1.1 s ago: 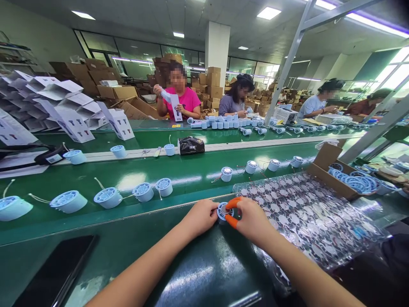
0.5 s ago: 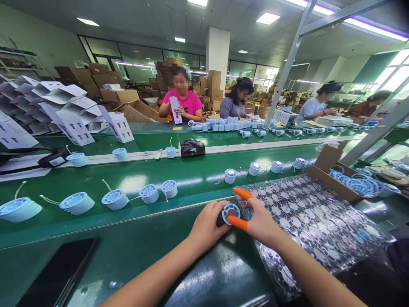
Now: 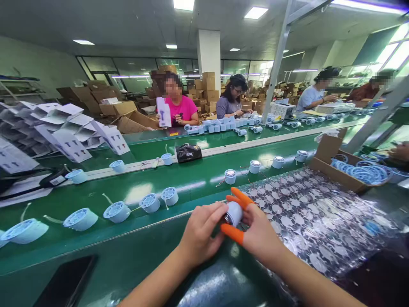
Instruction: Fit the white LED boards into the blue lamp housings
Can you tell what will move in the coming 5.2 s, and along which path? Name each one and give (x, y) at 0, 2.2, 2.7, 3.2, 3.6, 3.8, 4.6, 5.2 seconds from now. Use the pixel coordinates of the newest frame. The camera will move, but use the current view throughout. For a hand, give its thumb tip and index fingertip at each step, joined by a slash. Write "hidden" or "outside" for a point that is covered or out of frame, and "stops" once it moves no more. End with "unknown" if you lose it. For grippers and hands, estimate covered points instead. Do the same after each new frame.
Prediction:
clear plastic tray sheet: (310, 220) outside hidden hidden hidden hidden hidden hidden
blue lamp housing: (233, 214) (221, 178) stops
blue lamp housing: (169, 196) (169, 196) (169, 196) (169, 196) (203, 189) (222, 213) (225, 225) (225, 225)
white LED board: (228, 218) hidden hidden (221, 174) stops
white LED board: hidden hidden hidden hidden hidden (248, 190) (254, 192) (230, 213)

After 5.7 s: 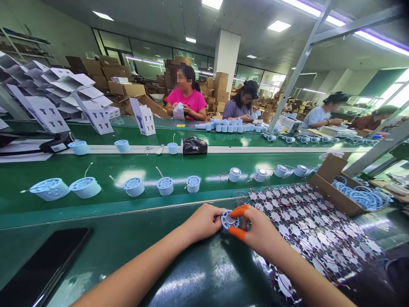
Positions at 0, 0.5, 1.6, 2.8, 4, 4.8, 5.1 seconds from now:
blue lamp housing: (229, 221) (230, 220) (236, 214) (237, 178) stops
blue lamp housing: (193, 184) (193, 184) (193, 184) (219, 206) (228, 220) stops
white LED board: (231, 219) (231, 218) (230, 216) (238, 175) stops
white LED board: hidden hidden hidden (262, 210) (241, 201) (227, 215) (226, 215)
left hand: (219, 221)/(231, 223) (220, 222)/(229, 225) (230, 225)/(233, 205) (222, 214)/(221, 197) (223, 212)/(233, 196) (216, 213)/(220, 211) (214, 219)/(219, 227)
right hand: (233, 229)/(229, 219) (234, 224)/(230, 221) (245, 201)/(244, 207) (253, 218)/(252, 205) (238, 208)/(239, 192) (233, 221)/(230, 215) (228, 225)/(224, 218)

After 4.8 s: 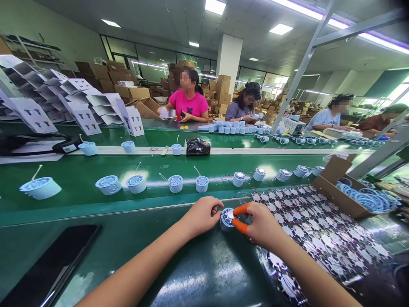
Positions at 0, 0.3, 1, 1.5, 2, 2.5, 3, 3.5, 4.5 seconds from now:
blue lamp housing: (227, 219) (229, 218) (234, 218) (265, 221) (252, 175) (259, 179) stops
blue lamp housing: (202, 183) (202, 183) (202, 183) (202, 183) (213, 188) (221, 191) (233, 221) stops
white LED board: (231, 214) (231, 214) (239, 215) (283, 215) (254, 172) (257, 176) stops
white LED board: hidden hidden hidden hidden (258, 196) (274, 186) (246, 202) (235, 211) (236, 210)
left hand: (219, 212)/(224, 211) (218, 219)/(222, 226) (231, 225)/(229, 203) (246, 244)/(245, 219) (241, 185)/(236, 176) (224, 197)/(218, 188) (225, 210)/(230, 210) (221, 212)/(225, 206) (214, 218)/(216, 222)
right hand: (236, 221)/(233, 215) (231, 225)/(228, 218) (256, 197)/(254, 195) (254, 197)/(256, 195) (257, 199)/(257, 193) (271, 185)/(273, 183) (241, 207)/(244, 196) (235, 218)/(232, 208) (235, 218)/(233, 207)

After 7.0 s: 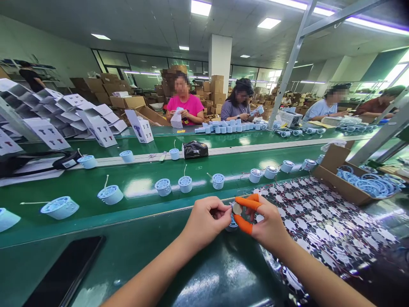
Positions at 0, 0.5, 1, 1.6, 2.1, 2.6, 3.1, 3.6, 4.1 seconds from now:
blue lamp housing: (233, 222) (233, 222) (233, 222) (233, 222) (230, 220) (233, 219) (234, 220) (232, 219) (235, 175)
blue lamp housing: (218, 181) (218, 181) (226, 178) (190, 204) stops
white LED board: (237, 208) (241, 201) (259, 192) (237, 201) (234, 214) (234, 216) (235, 216) (234, 221) (236, 172)
left hand: (232, 212)/(230, 218) (228, 218)/(231, 220) (229, 181)/(231, 177) (225, 210)/(230, 193) (221, 212)/(226, 212) (226, 220)/(234, 222) (233, 230)/(232, 216) (231, 225)/(231, 204) (237, 184)/(232, 172)
right hand: (239, 216)/(234, 200) (243, 209)/(239, 195) (254, 197)/(251, 186) (237, 208)/(237, 198) (243, 222)/(236, 216) (238, 223)/(233, 217) (233, 223)/(231, 205) (226, 221)/(228, 191) (250, 196)/(253, 193)

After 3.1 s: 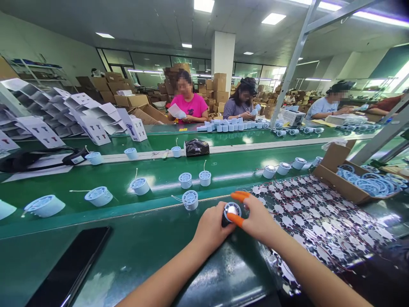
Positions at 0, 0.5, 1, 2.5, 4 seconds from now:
blue lamp housing: (231, 214) (230, 211) (235, 171) (238, 168) (238, 168)
blue lamp housing: (204, 178) (204, 178) (204, 178) (235, 219) (233, 221)
white LED board: (232, 210) (234, 210) (238, 168) (239, 164) (239, 164)
white LED board: hidden hidden hidden (269, 203) (235, 194)
left hand: (230, 224)/(230, 211) (229, 219)/(228, 199) (236, 181)/(231, 169) (224, 211)/(222, 217) (233, 199)/(233, 207)
right hand: (230, 217)/(229, 200) (223, 214)/(226, 187) (249, 193)/(252, 190) (269, 212)/(262, 204) (233, 204)/(236, 190)

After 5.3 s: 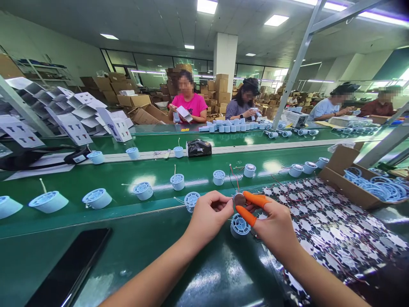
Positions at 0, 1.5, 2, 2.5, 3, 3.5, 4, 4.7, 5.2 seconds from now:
blue lamp housing: (240, 226) (240, 226) (242, 224) (241, 224) (245, 211) (243, 211) (234, 199) (244, 177) (233, 176)
white LED board: (239, 200) (242, 214) (242, 222) (242, 222) (244, 213) (242, 212) (234, 196) (234, 181) (234, 173)
left hand: (236, 203)/(233, 207) (230, 211)/(234, 217) (233, 226)/(238, 233) (238, 236)/(241, 232) (247, 226)/(243, 199) (251, 228)/(245, 201) (242, 205)/(235, 193) (252, 185)/(249, 180) (218, 182)/(219, 171)
right hand: (242, 209)/(241, 196) (248, 223)/(241, 217) (244, 230)/(240, 225) (247, 225)/(240, 228) (242, 217)/(245, 193) (242, 215)/(246, 195) (259, 205)/(259, 202) (268, 203)/(270, 201) (269, 198)/(267, 194)

